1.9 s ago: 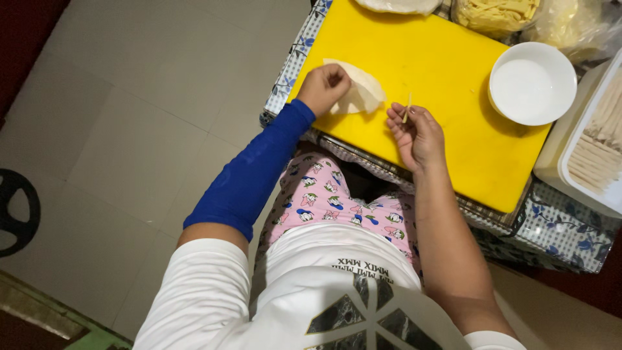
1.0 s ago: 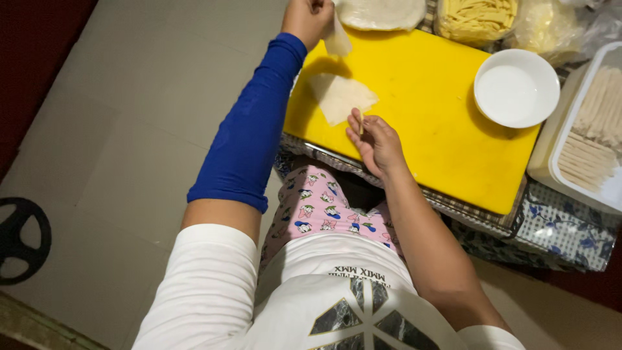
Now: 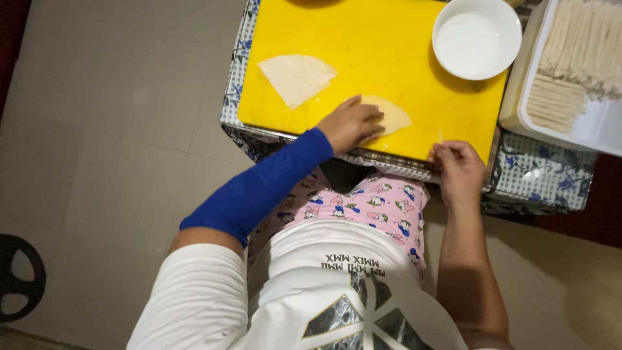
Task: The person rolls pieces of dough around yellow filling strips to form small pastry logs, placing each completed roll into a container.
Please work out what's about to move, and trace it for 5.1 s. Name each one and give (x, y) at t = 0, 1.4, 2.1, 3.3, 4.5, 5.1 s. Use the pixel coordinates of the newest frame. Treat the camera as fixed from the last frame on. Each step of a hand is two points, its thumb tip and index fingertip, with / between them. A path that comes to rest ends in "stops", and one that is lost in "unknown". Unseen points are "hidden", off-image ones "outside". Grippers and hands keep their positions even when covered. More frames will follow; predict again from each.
fan-shaped dough wrapper: (388, 116) (382, 109) (378, 109) (379, 110) (373, 110) (377, 105)
left hand: (375, 139)/(380, 131) (369, 129)/(363, 127) (367, 130)/(360, 128) (368, 131)/(363, 128) (384, 163)/(378, 128) (390, 161)/(381, 111)
right hand: (441, 149)/(442, 145) (380, 139)/(383, 128) (377, 132)/(382, 128) (375, 135)/(379, 128) (396, 125)/(396, 115) (414, 118)/(415, 108)

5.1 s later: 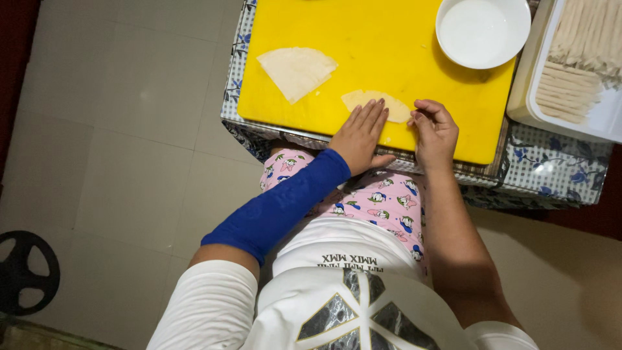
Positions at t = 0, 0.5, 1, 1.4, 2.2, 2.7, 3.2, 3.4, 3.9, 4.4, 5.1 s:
fan-shaped dough wrapper: (379, 102) (367, 100) (372, 103) (381, 113) (369, 104) (373, 107) (373, 104) (378, 110) (388, 113) (403, 104) (411, 100)
left hand: (392, 158)/(382, 108) (394, 154)/(385, 99) (370, 144)/(375, 120) (373, 149)/(380, 115) (371, 148)/(373, 116) (373, 147)/(374, 116) (374, 145)/(377, 115) (374, 146)/(378, 113) (394, 147)/(392, 95) (418, 127)/(418, 67) (396, 98)/(398, 94)
right hand: (417, 114)/(418, 104) (387, 117)/(390, 110) (383, 126)/(385, 118) (456, 72)/(461, 59) (369, 142)/(368, 103) (380, 152)/(380, 110) (375, 122)/(374, 82) (412, 112)/(416, 71) (436, 119)/(433, 94) (437, 110)/(432, 100) (410, 116)/(423, 99)

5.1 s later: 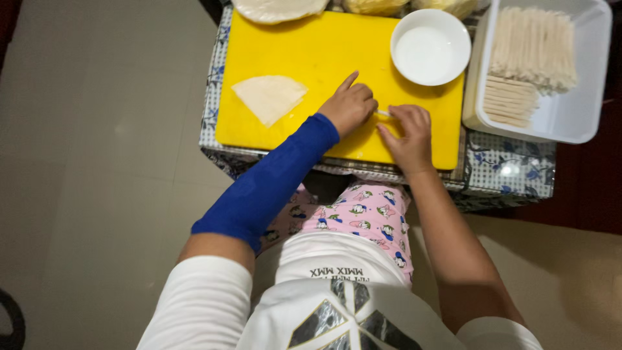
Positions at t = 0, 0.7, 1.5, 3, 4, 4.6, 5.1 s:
fan-shaped dough wrapper: (381, 113) (504, 56) hidden hidden hidden hidden hidden
fan-shaped dough wrapper: (269, 97) (269, 97) (269, 97) (310, 109) (323, 117) (329, 120) (332, 125)
fan-shaped dough wrapper: hidden hidden hidden hidden (322, 117) (323, 128) (329, 132)
left hand: (367, 112)/(369, 109) (371, 143)/(369, 116) (374, 143)/(369, 118) (306, 106)/(310, 105) (319, 121)/(324, 110) (312, 131)/(327, 122) (314, 129)/(323, 124)
right hand: (381, 128)/(391, 112) (506, 51)/(513, 50) (509, 24)/(510, 12) (330, 104)/(327, 105) (324, 125)/(329, 101) (327, 136)/(333, 118) (344, 128)/(343, 122)

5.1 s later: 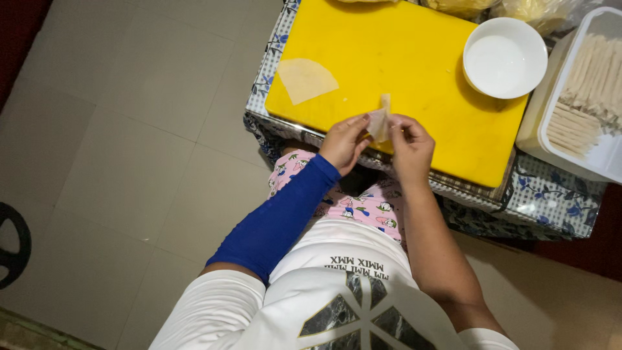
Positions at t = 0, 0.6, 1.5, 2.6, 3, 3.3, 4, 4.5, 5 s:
fan-shaped dough wrapper: (385, 119) (429, 126) (401, 111) stops
fan-shaped dough wrapper: (376, 125) (349, 99) (331, 95) stops
yellow filling strip: hidden hidden hidden hidden hidden hidden hidden (462, 120) (469, 132)
left hand: (362, 120)/(372, 117) (316, 83)/(325, 81) (381, 128)/(387, 111) (384, 127)/(383, 100) (384, 125)/(382, 101) (384, 126)/(382, 102) (384, 127)/(380, 102) (383, 123)/(379, 99) (376, 113)/(379, 96)
right hand: (394, 124)/(394, 118) (464, 125)/(460, 118) (431, 116)/(432, 106) outside outside outside outside (474, 127)/(477, 126) (461, 124)/(467, 122)

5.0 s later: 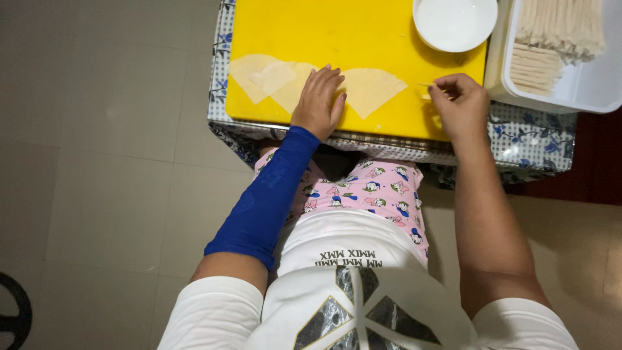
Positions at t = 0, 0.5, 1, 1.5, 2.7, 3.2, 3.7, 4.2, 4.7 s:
yellow filling strip: (426, 85) (361, 115) (364, 116) hidden hidden hidden hidden hidden hidden
left hand: (342, 96)/(340, 77) (345, 106)/(344, 93) (353, 113)/(350, 109) (364, 118)/(358, 115) (360, 117)/(354, 114) (360, 122)/(359, 119) (359, 120)/(355, 118) (358, 116)/(352, 114) (359, 118)/(358, 113)
right hand: (431, 89)/(436, 86) (373, 119)/(378, 115) (370, 124)/(373, 115) (370, 125)/(374, 111) (368, 119)/(374, 115) (368, 120)/(374, 115) (365, 123)/(369, 115) (367, 119)/(370, 114) (368, 118)/(370, 112)

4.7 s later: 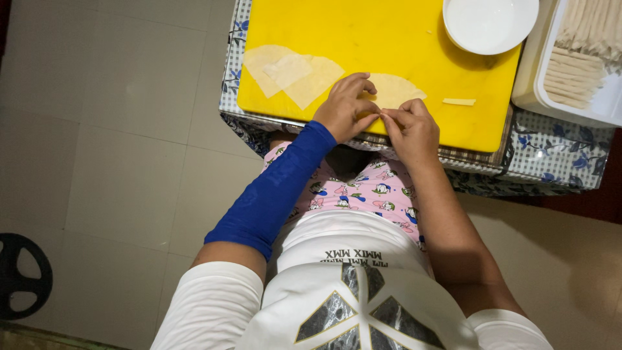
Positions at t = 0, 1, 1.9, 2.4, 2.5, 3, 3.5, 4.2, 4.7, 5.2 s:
fan-shaped dough wrapper: (390, 92) (389, 91) (381, 92) (384, 88) (384, 88) (381, 87) (368, 85) (378, 92) stops
left hand: (374, 117)/(374, 112) (376, 111)/(373, 108) (393, 142)/(391, 111) (401, 142)/(394, 101) (402, 141)/(394, 99) (406, 135)/(395, 86) (400, 134)/(394, 76) (369, 123)/(380, 104) (373, 126)/(380, 102) (375, 125)/(379, 102)
right hand: (383, 118)/(386, 111) (382, 115)/(387, 106) (413, 108)/(415, 92) (431, 102)/(437, 89) (431, 102)/(437, 89) (428, 103)/(430, 93) (393, 106)/(393, 94) (395, 109)/(402, 98) (457, 44)/(472, 28) (414, 99)/(407, 69)

